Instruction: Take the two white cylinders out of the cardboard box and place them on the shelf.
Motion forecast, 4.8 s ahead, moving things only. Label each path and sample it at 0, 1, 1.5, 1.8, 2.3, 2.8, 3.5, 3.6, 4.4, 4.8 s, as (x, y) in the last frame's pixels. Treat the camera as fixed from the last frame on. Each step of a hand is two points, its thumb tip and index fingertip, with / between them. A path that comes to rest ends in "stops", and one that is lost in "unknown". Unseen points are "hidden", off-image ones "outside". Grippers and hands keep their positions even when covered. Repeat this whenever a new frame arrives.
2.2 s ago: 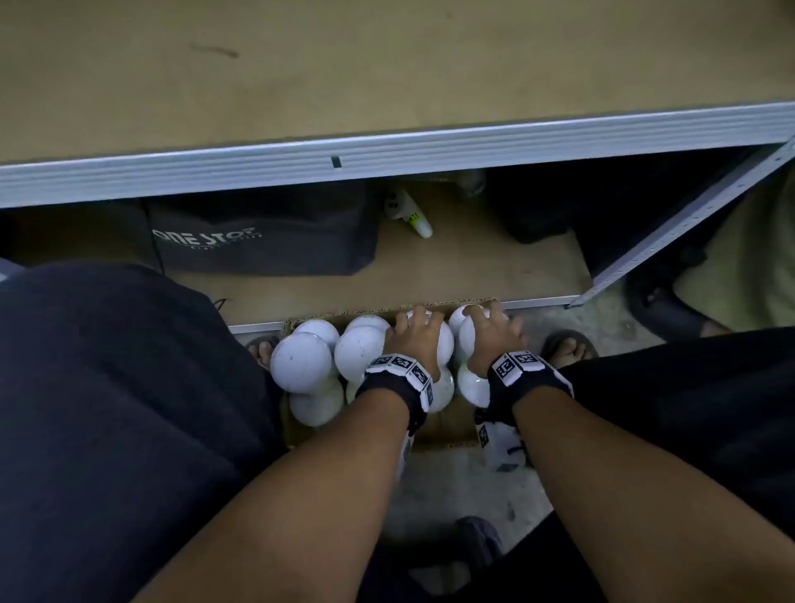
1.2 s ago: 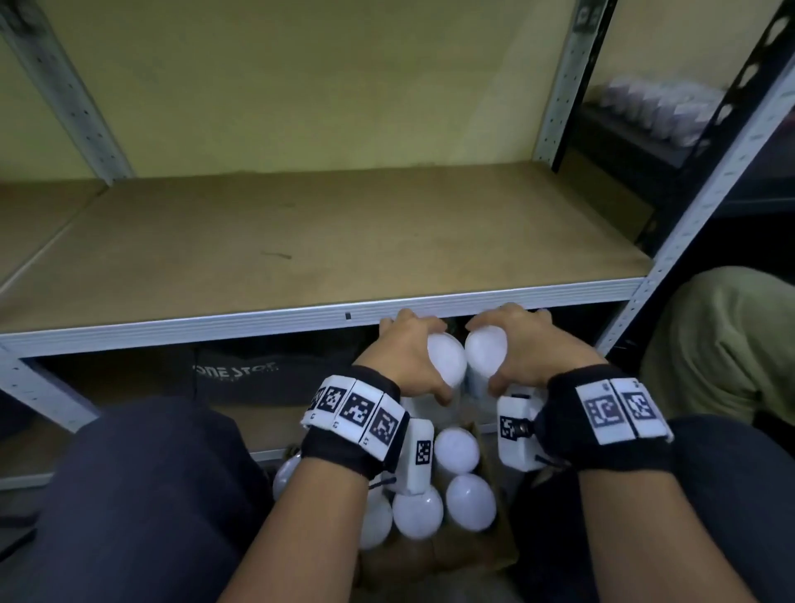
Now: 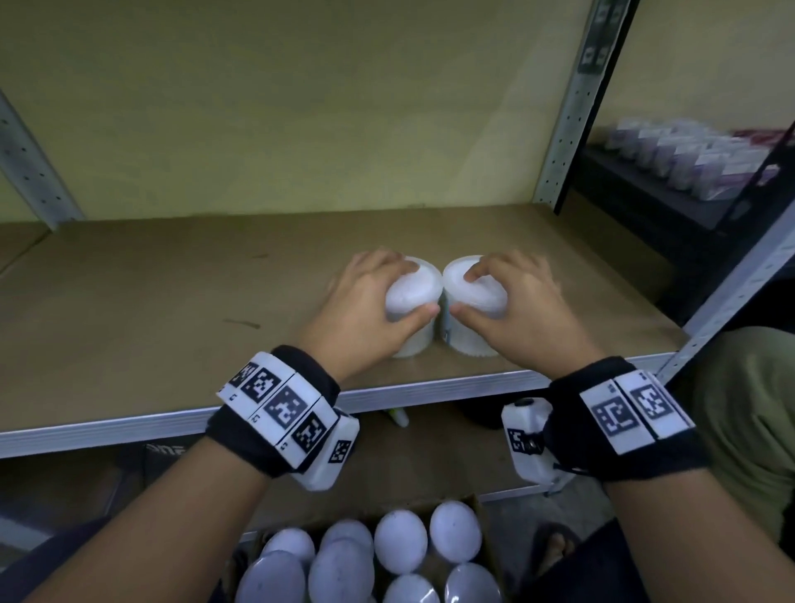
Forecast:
white cylinder: (414, 305) (412, 302) (428, 268) (436, 248) (445, 217) (450, 202) (441, 203) (430, 202) stops
white cylinder: (472, 305) (470, 302) (477, 266) (480, 245) (482, 217) (479, 201) (472, 197) (478, 200) stops
left hand: (436, 304)/(419, 267) (418, 292)/(417, 279) (436, 251)/(432, 244) (440, 229)/(432, 227) (445, 197)/(448, 194) (447, 182)/(444, 187) (445, 187)/(435, 178) (442, 193)/(432, 170) (346, 361)/(345, 337) (296, 544)/(296, 509)
right hand: (452, 307)/(465, 280) (474, 305)/(473, 286) (484, 260)/(481, 243) (485, 239)/(485, 221) (484, 208)/(484, 195) (482, 189)/(481, 179) (476, 191)/(476, 166) (476, 190)/(479, 159) (430, 349)/(425, 328) (349, 507)/(349, 481)

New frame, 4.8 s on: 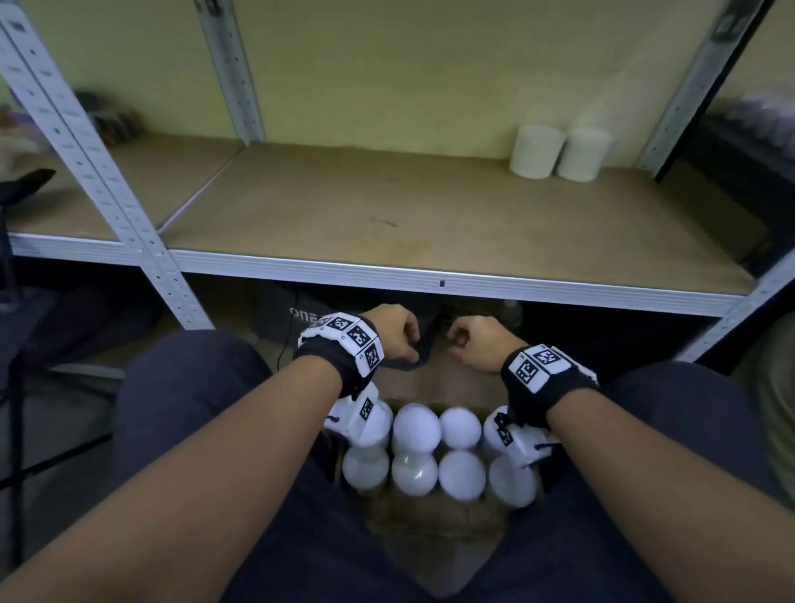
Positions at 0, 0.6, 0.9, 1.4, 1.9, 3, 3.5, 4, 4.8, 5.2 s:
white cylinder: (371, 425) (379, 421) (378, 416) (386, 396) (404, 308) (430, 223) (430, 223) (441, 207) (459, 160) (461, 146)
white cylinder: (416, 430) (408, 428) (407, 428) (415, 404) (444, 313) (476, 233) (479, 233) (480, 221) (485, 165) (483, 152)
left hand: (415, 359)/(413, 344) (374, 434)/(379, 405) (373, 459)/(383, 406) (387, 422)/(391, 373) (408, 330)/(419, 271) (447, 224)/(437, 204) (426, 221)/(429, 207) (420, 195)/(437, 194) (447, 140)/(454, 144) (449, 128)/(457, 133)
right hand: (451, 350)/(449, 339) (406, 452)/(411, 402) (408, 458)/(405, 407) (421, 420)/(416, 373) (449, 334)/(433, 275) (466, 234)/(478, 204) (489, 230)/(480, 218) (493, 213)/(480, 203) (506, 146)/(493, 145) (505, 140)/(495, 132)

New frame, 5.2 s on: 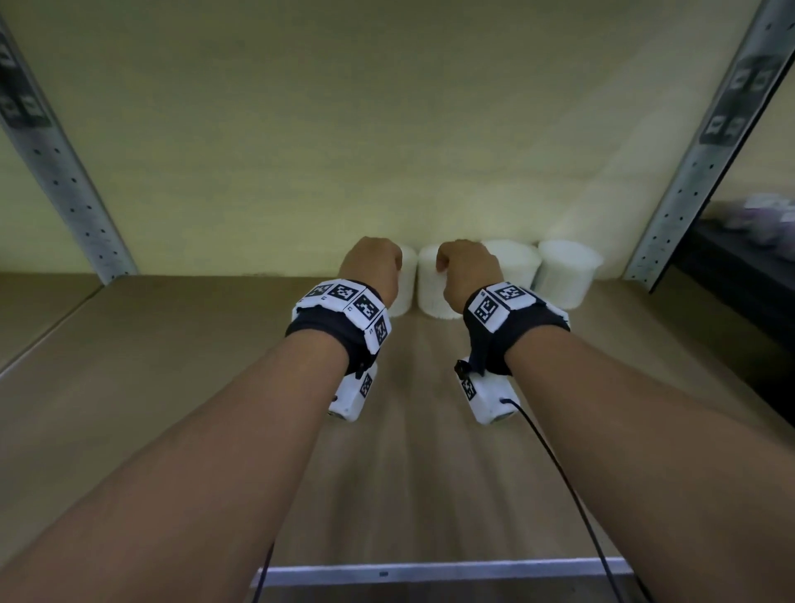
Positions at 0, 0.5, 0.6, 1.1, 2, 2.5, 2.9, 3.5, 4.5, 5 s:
white cylinder: (402, 280) (401, 273) (397, 275) (384, 267) stops
white cylinder: outside outside outside outside outside outside outside outside outside (393, 568)
left hand: (381, 269)/(393, 269) (384, 264)/(392, 255) (393, 277)/(392, 248) (381, 419)/(382, 363) outside outside outside outside outside outside/(411, 473)
right hand: (460, 279)/(445, 265) (450, 268)/(439, 253) (444, 270)/(440, 253) (488, 398)/(485, 374) outside outside outside outside outside outside/(469, 506)

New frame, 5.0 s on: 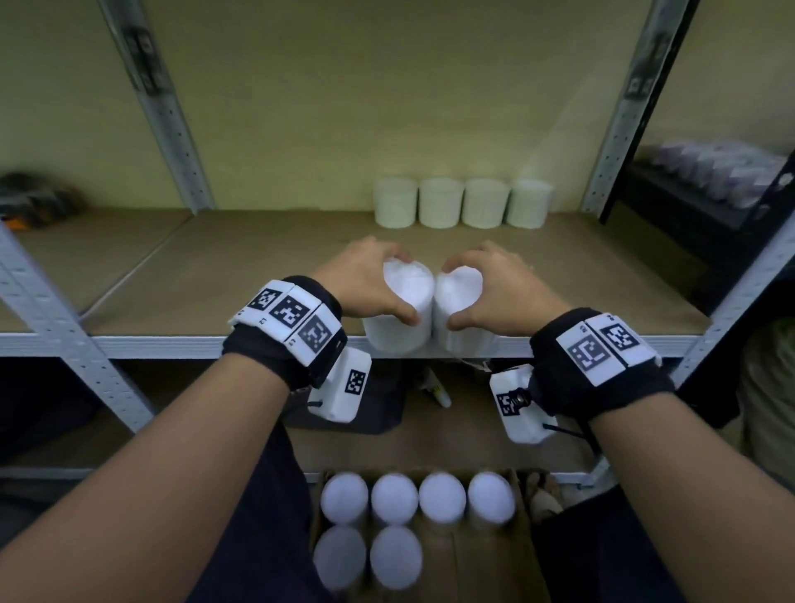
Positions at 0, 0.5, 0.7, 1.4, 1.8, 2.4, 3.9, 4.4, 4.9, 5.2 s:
white cylinder: (402, 305) (395, 299) (395, 298) (376, 291) (328, 265) (307, 226) (308, 203) stops
white cylinder: (460, 307) (450, 296) (449, 295) (426, 288) (374, 262) (344, 221) (352, 203) stops
left hand: (419, 317)/(412, 258) (415, 298)/(400, 258) (410, 299)/(400, 257) (367, 278)/(382, 271) (318, 254)/(332, 248) (296, 212)/(308, 209) (301, 205)/(303, 188) (321, 269)/(319, 241) (355, 402)/(348, 376) (359, 466)/(353, 442)
right hand: (444, 324)/(441, 272) (432, 295)/(436, 264) (436, 298)/(443, 265) (436, 283)/(429, 272) (380, 257)/(376, 247) (349, 213)/(346, 207) (361, 201)/(356, 186) (377, 264)/(374, 242) (391, 386)/(386, 370) (389, 444)/(387, 424)

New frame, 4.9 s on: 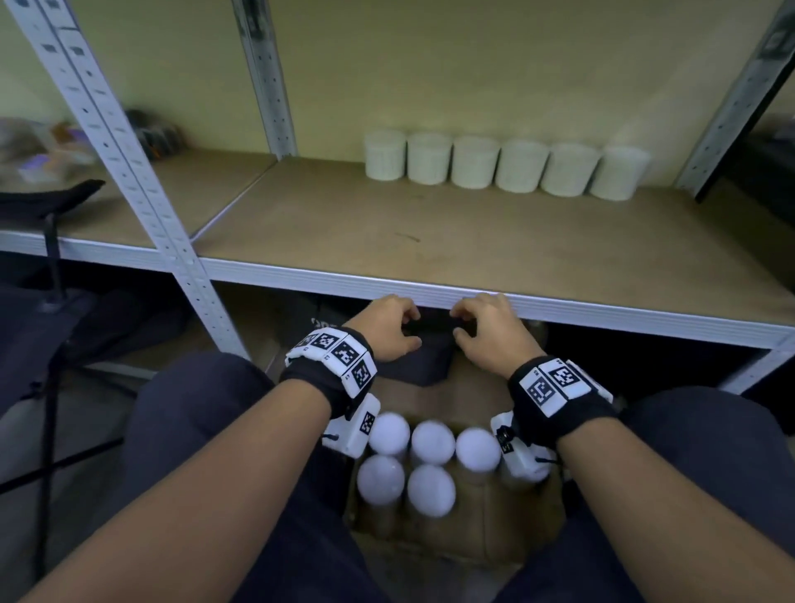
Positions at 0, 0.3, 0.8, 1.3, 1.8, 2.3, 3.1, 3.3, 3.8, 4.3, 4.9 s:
white cylinder: (380, 480) (380, 480) (380, 480) (394, 477) (393, 484) (400, 466) (430, 357) (433, 326) (441, 240) (448, 237) (450, 237)
white cylinder: (431, 490) (431, 490) (431, 490) (422, 493) (420, 497) (427, 476) (467, 363) (479, 331) (496, 249) stops
left hand: (423, 339)/(417, 316) (416, 399)/(410, 380) (411, 459)/(403, 439) (389, 488)/(397, 451) (391, 504)/(396, 477) (404, 490)/(405, 443) (433, 390)/(441, 330) (439, 350)/(446, 291) (458, 261)/(448, 209) (464, 243)/(453, 213) (444, 229)/(449, 227)
right hand: (457, 330)/(453, 315) (445, 386)/(443, 369) (430, 448)/(433, 428) (414, 494)/(418, 453) (414, 508)/(414, 457) (419, 486)/(420, 448) (459, 387)/(455, 332) (467, 354)/(463, 298) (477, 262)/(492, 231) (483, 243)/(495, 223) (502, 236)/(501, 231)

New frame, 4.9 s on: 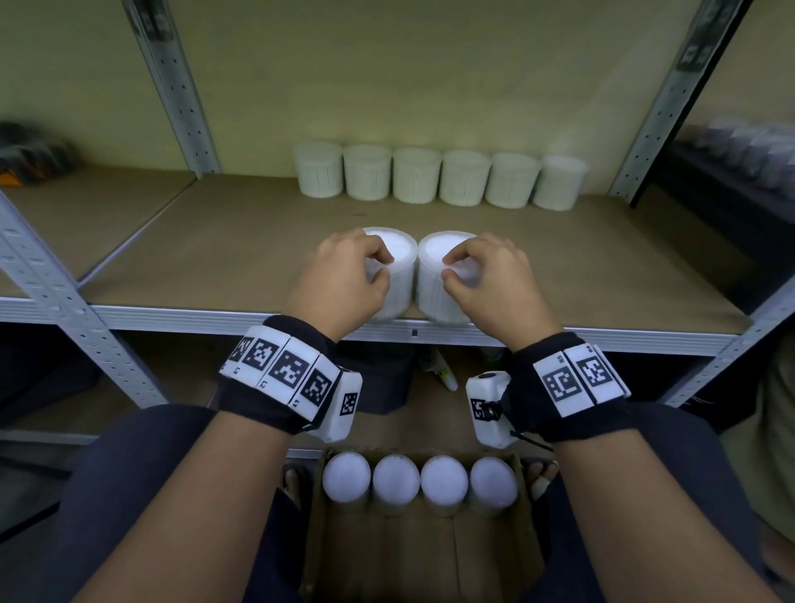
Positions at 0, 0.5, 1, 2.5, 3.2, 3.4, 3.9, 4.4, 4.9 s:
white cylinder: (391, 271) (430, 260) (492, 246) (544, 196) (529, 208) (529, 208) (529, 208) hidden hidden
white cylinder: (443, 276) (478, 268) (535, 255) (583, 196) (582, 211) (582, 211) (582, 211) hidden hidden
left hand: (383, 265)/(388, 261) (423, 248)/(431, 246) (485, 232)/(495, 231) (546, 204)/(542, 184) (547, 311)/(538, 285) (532, 367)/(523, 345) (469, 474)/(461, 440) (452, 509)/(462, 465) (451, 494)/(466, 464)
right hand: (448, 269)/(446, 262) (481, 254)/(480, 248) (539, 241)/(538, 237) (583, 204)/(588, 175) (585, 325)/(580, 314) (555, 378)/(556, 369) (505, 473)/(513, 459) (481, 501)/(489, 462) (485, 504)/(487, 463)

